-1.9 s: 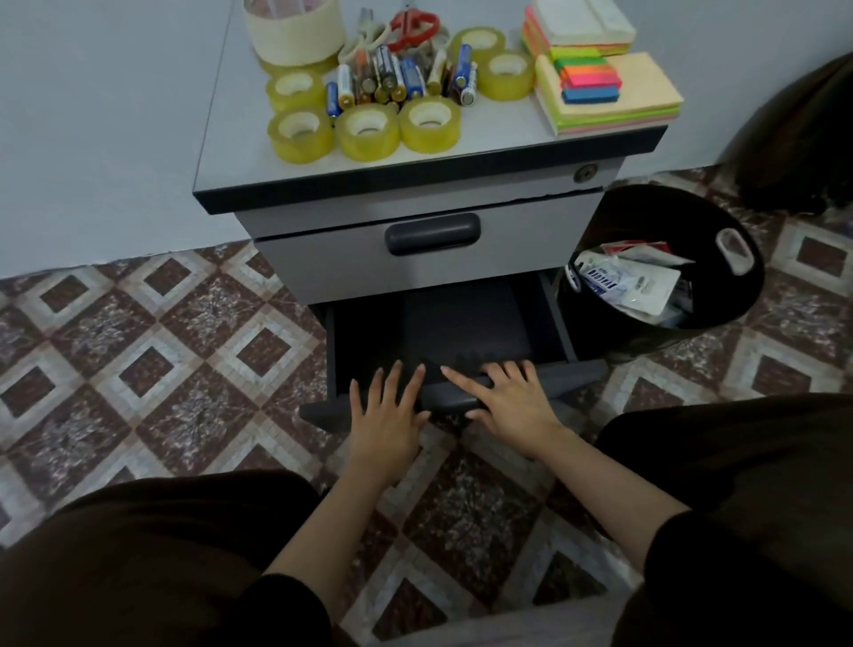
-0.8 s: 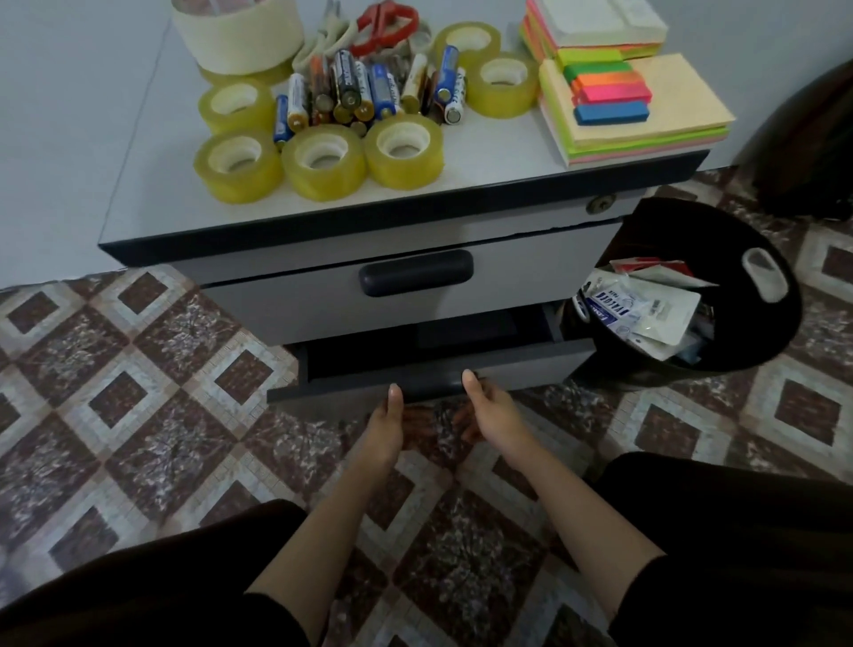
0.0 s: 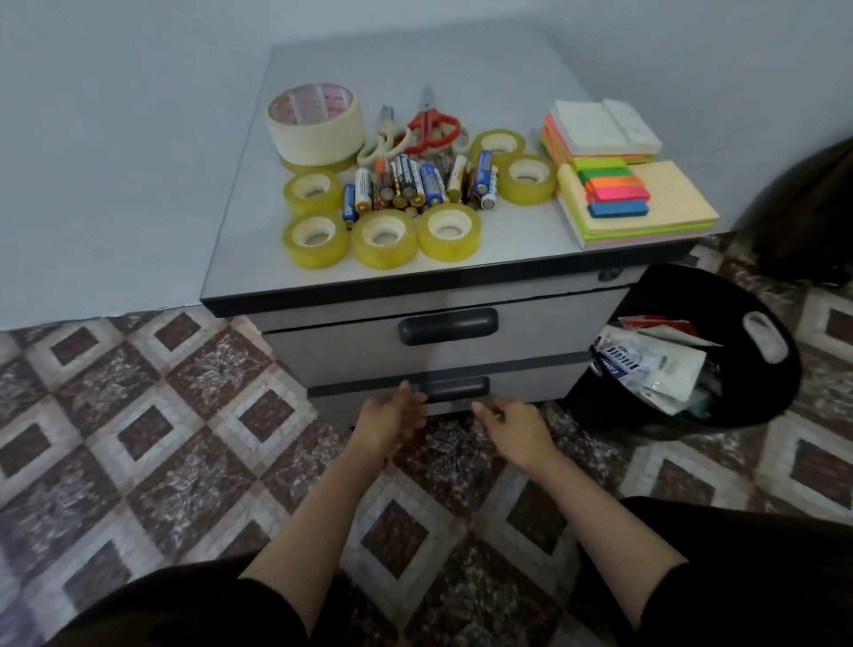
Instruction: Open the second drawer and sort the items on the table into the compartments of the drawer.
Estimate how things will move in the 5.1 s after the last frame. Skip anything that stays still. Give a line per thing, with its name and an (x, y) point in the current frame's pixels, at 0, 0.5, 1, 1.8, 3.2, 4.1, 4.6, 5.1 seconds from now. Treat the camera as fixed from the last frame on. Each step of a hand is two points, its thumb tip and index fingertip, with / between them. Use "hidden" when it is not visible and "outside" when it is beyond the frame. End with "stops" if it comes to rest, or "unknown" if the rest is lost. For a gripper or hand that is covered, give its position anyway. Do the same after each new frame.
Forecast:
gray drawer with cardboard compartments: (448, 335) (448, 335) (450, 335) (455, 340) (462, 414) (465, 473) (467, 480) (465, 471)
left hand: (405, 377)/(429, 399) (408, 332)/(427, 352) (408, 332)/(429, 347) (416, 322)/(423, 350) (459, 527)/(453, 441) outside/(450, 566) outside/(453, 587) (415, 456)/(409, 435)
right hand: (472, 400)/(481, 418) (475, 385)/(481, 407) (479, 385)/(485, 402) (493, 304)/(480, 340) (482, 536)/(458, 441) outside/(479, 559) outside/(480, 576) (477, 480)/(481, 475)

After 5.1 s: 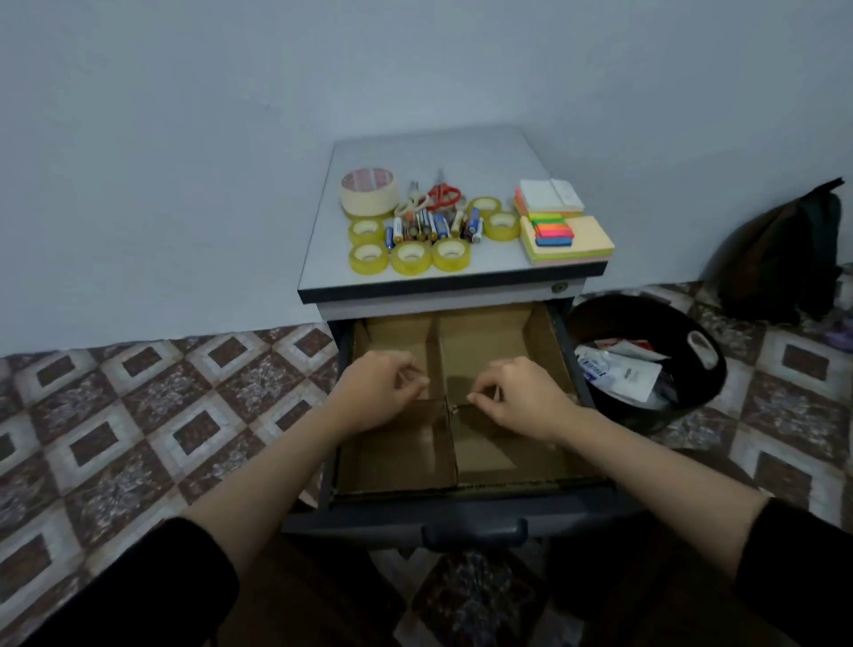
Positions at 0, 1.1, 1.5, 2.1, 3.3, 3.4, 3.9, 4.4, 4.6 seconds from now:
small yellowish tape roll: (369, 257) (365, 259) (358, 258) (351, 266) (526, 377) (527, 384) (525, 390) (525, 390) hidden
small yellowish tape roll: (450, 253) (450, 253) (450, 253) (451, 254) (573, 322) (566, 323) (547, 345) (523, 375) (522, 385)
left hand: (428, 379)/(424, 371) (374, 265)/(361, 257) (368, 268)/(358, 259) (359, 282)/(351, 276) (521, 381)/(527, 372) (520, 389)/(524, 383) (492, 358)/(495, 347) (464, 377)/(455, 336) (464, 376)/(450, 330)
right hand: (465, 392)/(469, 396) (513, 228)/(505, 216) (482, 227)/(479, 221) (448, 262)/(449, 248) (579, 331)/(573, 323) (570, 333)/(565, 324) (542, 339)/(549, 352) (523, 367)/(521, 372) (528, 376)/(530, 382)

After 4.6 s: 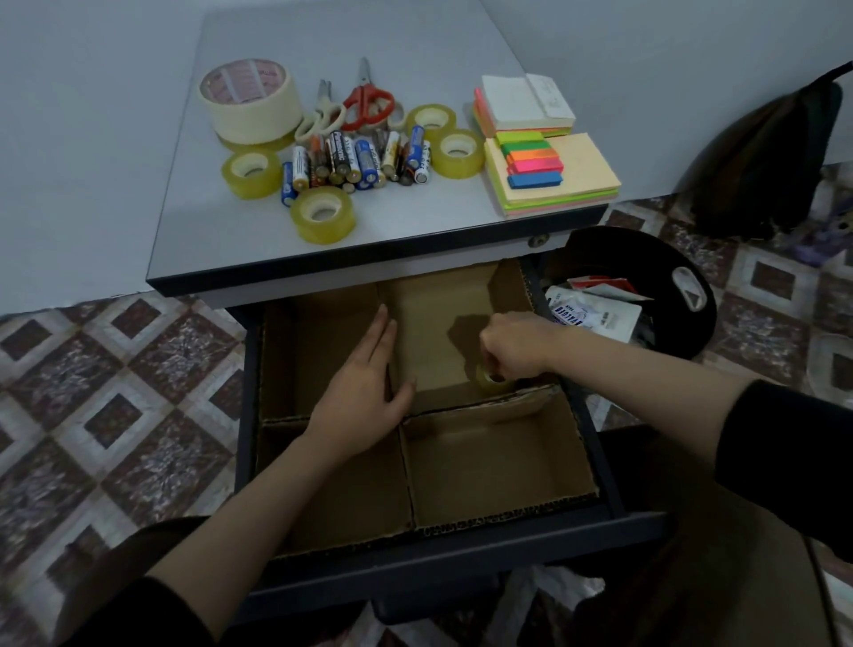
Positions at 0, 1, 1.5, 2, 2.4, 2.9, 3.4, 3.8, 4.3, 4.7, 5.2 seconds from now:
orange and black battery: (319, 156) (319, 156) (319, 156) (319, 156) (319, 156) (317, 152) (275, 152) (293, 415) (304, 480) (320, 485) (319, 523)
black and silver battery: (337, 152) (337, 152) (337, 152) (337, 152) (337, 152) (342, 150) (340, 115) (380, 325) (380, 406) (359, 388) (359, 392)
left hand: (418, 374)/(396, 310) (420, 372)/(400, 315) (394, 365)/(379, 313) (267, 223)/(280, 206) (300, 166)/(285, 109) (327, 175)/(326, 112) (300, 185)/(277, 92) (300, 440)/(306, 380) (316, 487)/(331, 444) (318, 488)/(352, 463) (325, 500)/(333, 498)
right hand: (500, 359)/(503, 366) (497, 347)/(492, 352) (475, 327)/(480, 331) (424, 155)/(427, 160) (344, 174)/(334, 121) (327, 177)/(323, 123) (329, 158)/(324, 83) (376, 373)/(365, 303) (372, 422)/(367, 374) (355, 403)/(344, 367) (354, 404)/(338, 371)

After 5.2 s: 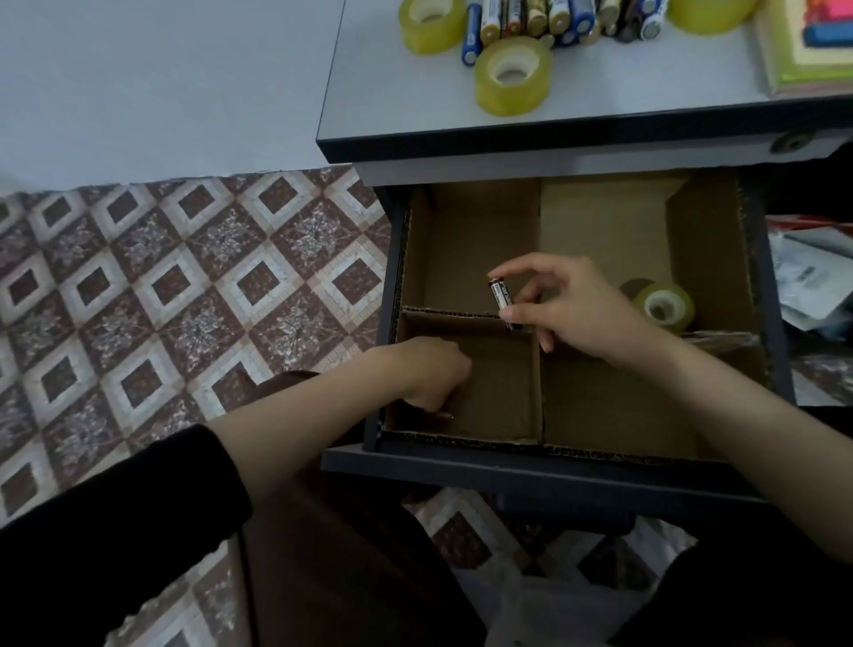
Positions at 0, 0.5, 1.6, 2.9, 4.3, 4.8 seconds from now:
black and silver battery: (503, 299) (506, 303) (432, 411) hidden hidden (432, 410)
white battery with gold end: (490, 19) (490, 19) (490, 19) (490, 19) outside (434, 254)
blue battery: outside outside outside outside outside (527, 249)
left hand: (443, 395)/(448, 395) (439, 358)/(463, 351) (416, 295)/(407, 245) (455, 56)/(456, 22) outside (448, 228)/(450, 198)
right hand: (496, 310)/(484, 272) (501, 318)/(495, 284) (448, 386)/(433, 377) (611, 52)/(610, 56) outside (498, 235)/(502, 216)

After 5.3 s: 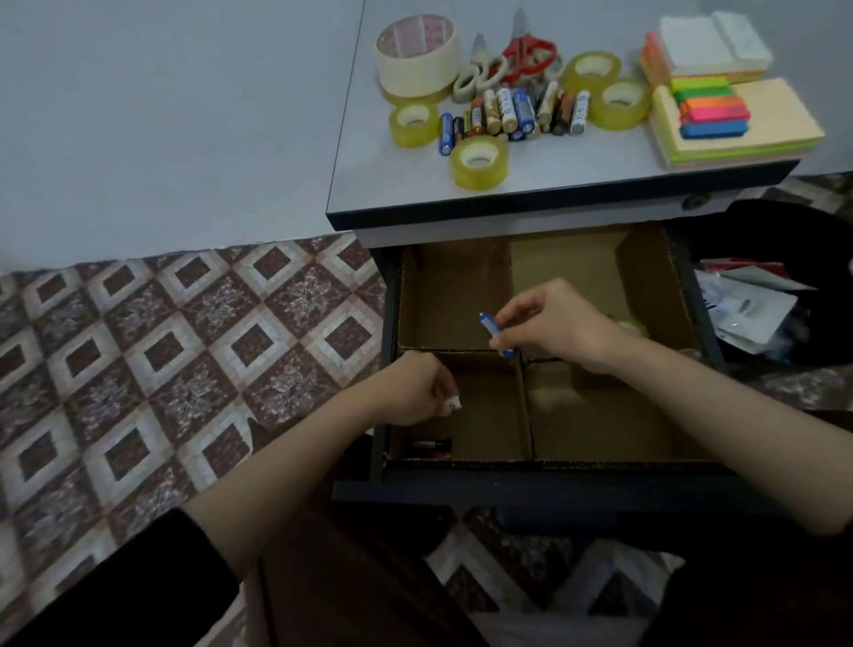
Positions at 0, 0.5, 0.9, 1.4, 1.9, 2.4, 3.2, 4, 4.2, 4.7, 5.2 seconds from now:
white battery with gold end: (450, 399) (440, 431) (432, 432) stops
blue battery: (494, 332) (494, 326) (497, 326) (448, 431) (434, 418) stops
left hand: (452, 402)/(459, 391) (443, 401)/(447, 402) (439, 397)/(454, 395) (411, 323)/(399, 283) (405, 324)/(398, 283) (405, 323)/(398, 281) (425, 150)/(427, 131) (461, 148)/(475, 90) (462, 148)/(478, 95) (462, 149)/(474, 98) (460, 149)/(472, 102)
right hand: (486, 340)/(484, 327) (485, 333)/(481, 321) (491, 333)/(484, 319) (445, 438)/(436, 429) (453, 418)/(442, 407) (443, 420)/(427, 395) (590, 134)/(584, 139) (531, 119)/(536, 66) (526, 128)/(528, 76) (526, 128)/(525, 84) (527, 124)/(525, 94)

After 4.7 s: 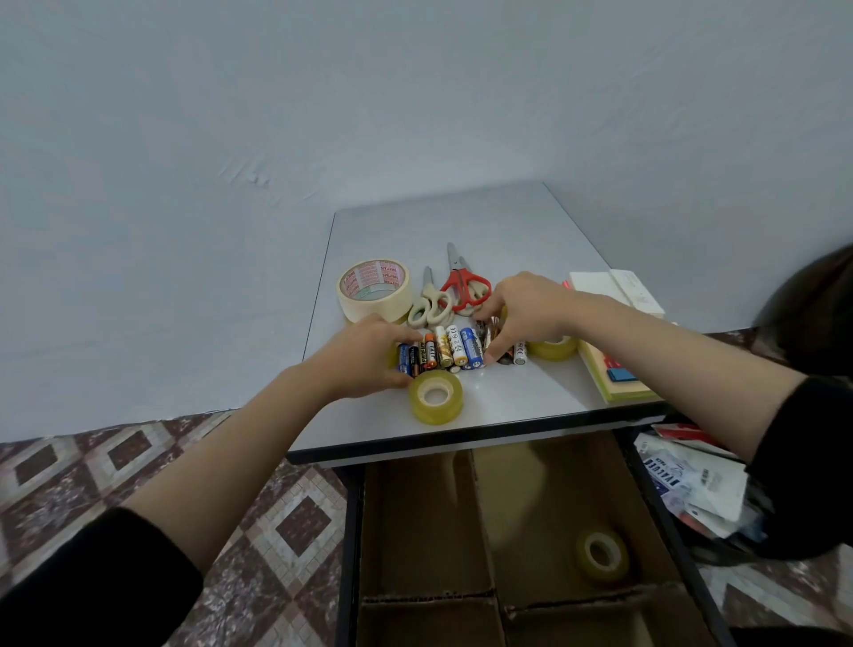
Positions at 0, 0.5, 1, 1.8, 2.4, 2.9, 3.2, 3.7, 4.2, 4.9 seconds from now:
blue battery: (404, 359) (405, 359) (404, 360) (405, 358) (396, 339) (422, 640) outside outside outside hidden
beige and dark battery: (490, 332) (491, 330) (490, 331) (497, 327) (513, 323) (505, 526) (496, 589) (484, 569) outside (394, 644)
left hand: (419, 375)/(428, 328) (417, 375)/(425, 330) (419, 376)/(427, 328) (419, 373)/(428, 325) (411, 350)/(413, 300) (441, 590)/(449, 575) outside/(431, 640) (398, 640)/(406, 641) (354, 537)/(354, 516) (377, 517)/(359, 476)
right hand: (475, 358)/(470, 314) (476, 355)/(471, 327) (479, 348)/(463, 317) (481, 349)/(473, 321) (492, 342)/(485, 310) (490, 554)/(478, 498) (483, 615)/(472, 559) (472, 591)/(463, 545) outside/(422, 638) outside/(401, 639)

